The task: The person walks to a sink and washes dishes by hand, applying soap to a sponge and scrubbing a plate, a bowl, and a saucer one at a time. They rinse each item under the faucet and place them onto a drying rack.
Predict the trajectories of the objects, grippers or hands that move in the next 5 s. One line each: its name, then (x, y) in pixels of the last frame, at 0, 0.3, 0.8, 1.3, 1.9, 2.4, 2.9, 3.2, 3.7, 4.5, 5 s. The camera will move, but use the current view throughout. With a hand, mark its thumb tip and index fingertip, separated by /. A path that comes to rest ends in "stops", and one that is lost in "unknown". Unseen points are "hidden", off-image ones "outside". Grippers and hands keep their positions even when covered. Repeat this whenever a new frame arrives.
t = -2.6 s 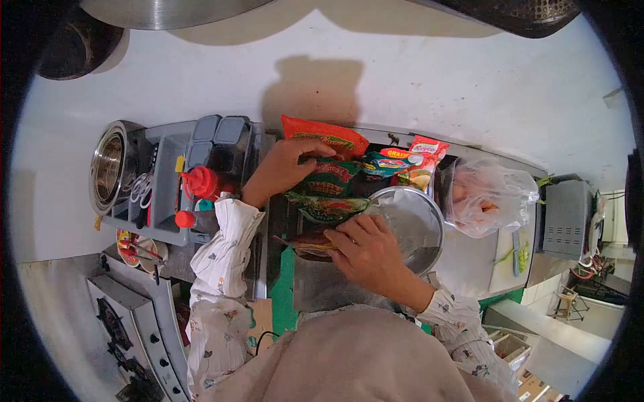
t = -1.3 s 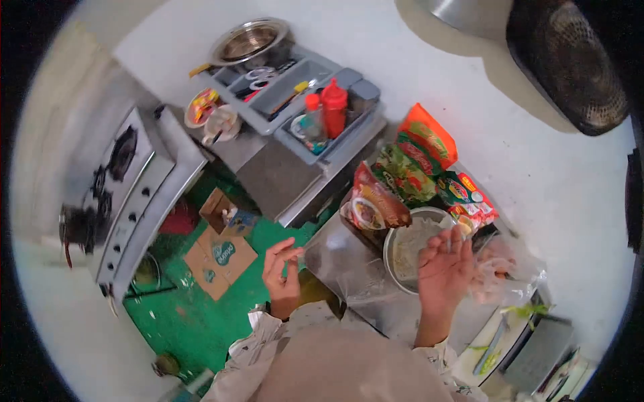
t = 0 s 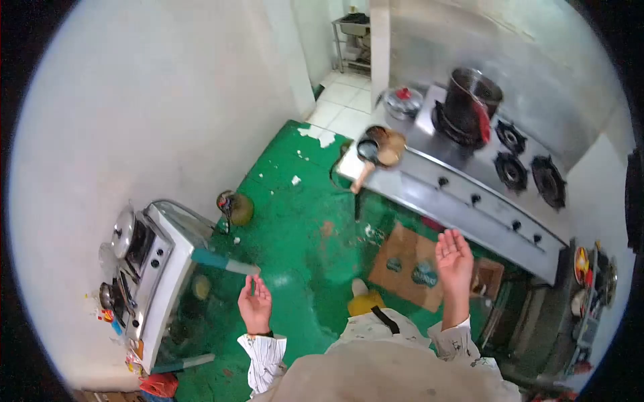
left hand: (247, 282)/(247, 274) (207, 219)/(208, 212) (221, 98)/(224, 97) (267, 47)/(270, 47) (317, 18)/(319, 19) (345, 10)/(347, 10) (369, 11)/(371, 12) (377, 11)/(380, 13) stops
right hand: (462, 234)/(455, 228) (308, 116)/(300, 116) (298, 65)/(296, 65) (310, 33)/(309, 34) (361, 23)/(362, 25) (388, 11)/(389, 13) (391, 2)/(391, 3) (384, 6)/(384, 6) (386, 7)/(386, 7) (385, 12)/(385, 13) (399, 10)/(400, 11)

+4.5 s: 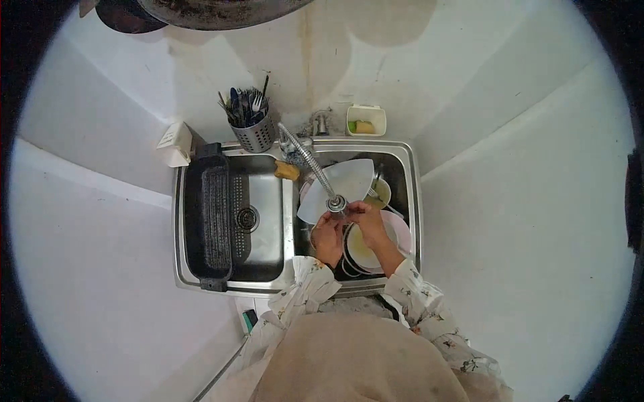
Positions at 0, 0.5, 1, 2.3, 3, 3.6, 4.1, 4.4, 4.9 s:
flexible chrome faucet spout: (316, 168) (316, 168) (316, 168) (316, 168) (316, 168) (316, 168) (313, 163) (309, 161) (302, 156)
left hand: (335, 216)/(335, 209) (324, 213)/(331, 225) (312, 223)/(317, 235) (310, 218)/(317, 222) (321, 207)/(324, 197) (324, 203)/(334, 195) (322, 208)/(329, 197) (321, 205)/(331, 197) (323, 205)/(336, 200)
right hand: (348, 209)/(346, 205) (375, 130)/(375, 130) (360, 125)/(363, 123) (365, 126)/(366, 123) (341, 171)/(338, 169) (341, 208)/(341, 189) (336, 210)/(336, 191) (327, 204)/(330, 189) (304, 173)/(315, 180)

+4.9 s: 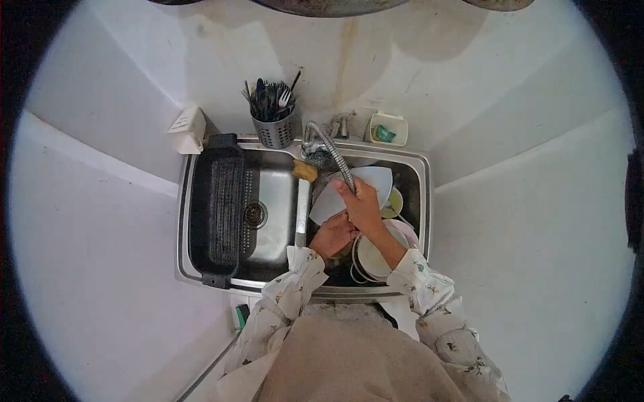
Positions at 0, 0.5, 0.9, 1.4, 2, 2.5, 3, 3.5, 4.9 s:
flexible chrome faucet spout: (339, 161) (340, 163) (344, 166) (349, 166) (352, 133) stops
left hand: (343, 211)/(356, 206) (345, 210)/(356, 203) (350, 205)/(360, 196) (380, 210)/(377, 193) (404, 140)/(395, 129) (403, 132)/(393, 121) stops
right hand: (334, 178)/(342, 185) (335, 178)/(341, 184) (345, 184)/(352, 180) (386, 213)/(389, 195) (443, 257)/(444, 250) (442, 249)/(445, 242) stops

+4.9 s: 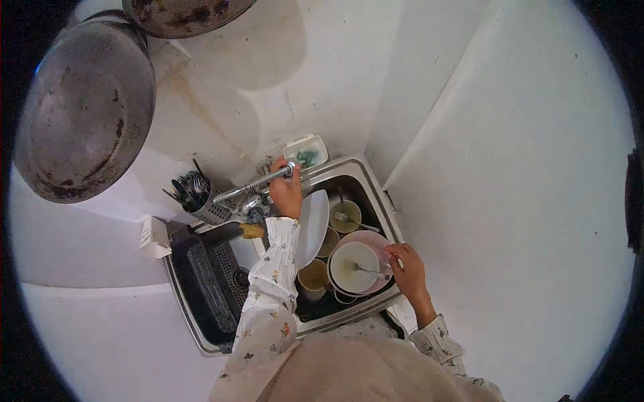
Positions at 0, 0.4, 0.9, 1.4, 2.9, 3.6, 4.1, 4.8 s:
flexible chrome faucet spout: (256, 184) (262, 190) (260, 226) (261, 213) (256, 185) stops
left hand: (297, 164)/(285, 160) (300, 178)/(293, 177) (303, 245)/(298, 236) (309, 229)/(294, 215) (299, 166)/(284, 159) stops
right hand: (391, 252)/(389, 246) (393, 259)/(391, 251) (331, 264)/(327, 252) (341, 265)/(338, 255) (386, 254)/(386, 248) stops

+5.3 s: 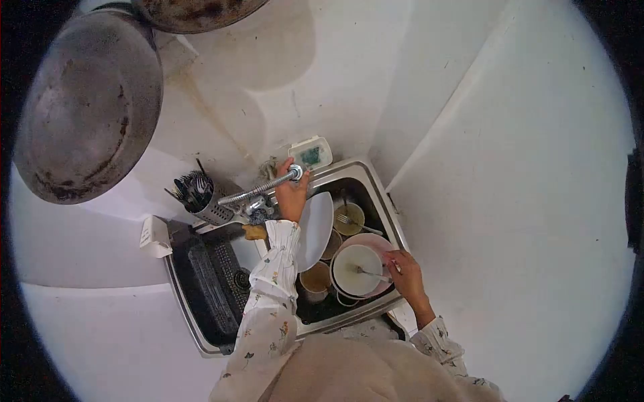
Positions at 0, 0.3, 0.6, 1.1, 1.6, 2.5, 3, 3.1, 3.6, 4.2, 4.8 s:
flexible chrome faucet spout: (262, 188) (269, 210) (266, 227) (256, 224) (259, 224) (270, 226) stops
yellow and green sponge: (311, 156) (311, 156) (311, 156) (311, 156) (311, 156) (311, 156) (311, 156) (311, 156) (311, 156) (306, 161) (329, 218)
left hand: (307, 171)/(292, 158) (317, 222)/(309, 205) (309, 260)/(296, 243) (293, 260)/(296, 242) (297, 267)/(299, 252) (268, 290)/(276, 279) (280, 292)/(281, 283) (281, 285)/(282, 276) (340, 280)/(351, 281) (333, 292)/(342, 297) (337, 290)/(344, 288)
right hand: (388, 261)/(388, 253) (380, 262)/(379, 256) (334, 263)/(332, 252) (275, 246)/(279, 251) (276, 243)/(283, 251) (293, 220)/(292, 219) (293, 222)/(292, 221) (295, 223)/(292, 220) (350, 271)/(343, 261) (309, 158)/(308, 155) (325, 221)/(331, 210)

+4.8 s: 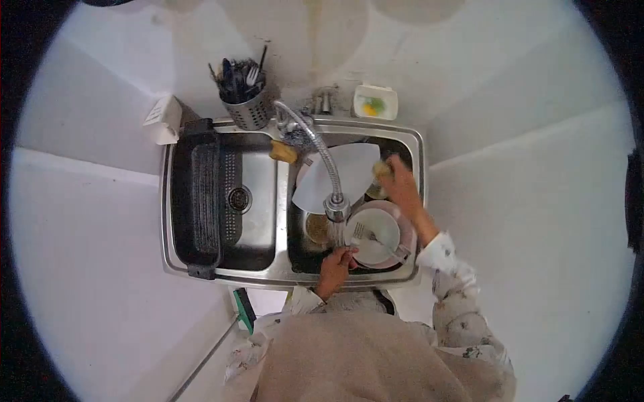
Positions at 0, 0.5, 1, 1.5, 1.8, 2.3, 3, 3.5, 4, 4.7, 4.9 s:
yellow and green sponge: (381, 170) (367, 231) (371, 236) (371, 216) (362, 234) (370, 239) (382, 107) (373, 106) stops
metal fork: (378, 242) (364, 231) (357, 236) (354, 235) (356, 243) (367, 222) (365, 227) (341, 228) (335, 231) (348, 237) (357, 219)
left hand: (349, 249)/(355, 250) (360, 242)/(364, 244) (356, 243)/(360, 249) (350, 243)/(354, 249) (353, 245)/(357, 251) (368, 228)/(375, 229) (360, 234)/(364, 235) (333, 239)/(334, 239) (332, 237)/(331, 233) (334, 239)/(335, 234) (319, 236)/(317, 236)
right hand: (379, 170)/(387, 162) (370, 239)/(367, 227) (380, 222)/(378, 223) (377, 217)/(383, 212) (363, 241)/(364, 230) (372, 245)/(370, 240) (384, 106)/(392, 100) (347, 216)/(356, 207) (338, 223)/(342, 219) (358, 244)/(356, 235) (357, 237)/(351, 219)

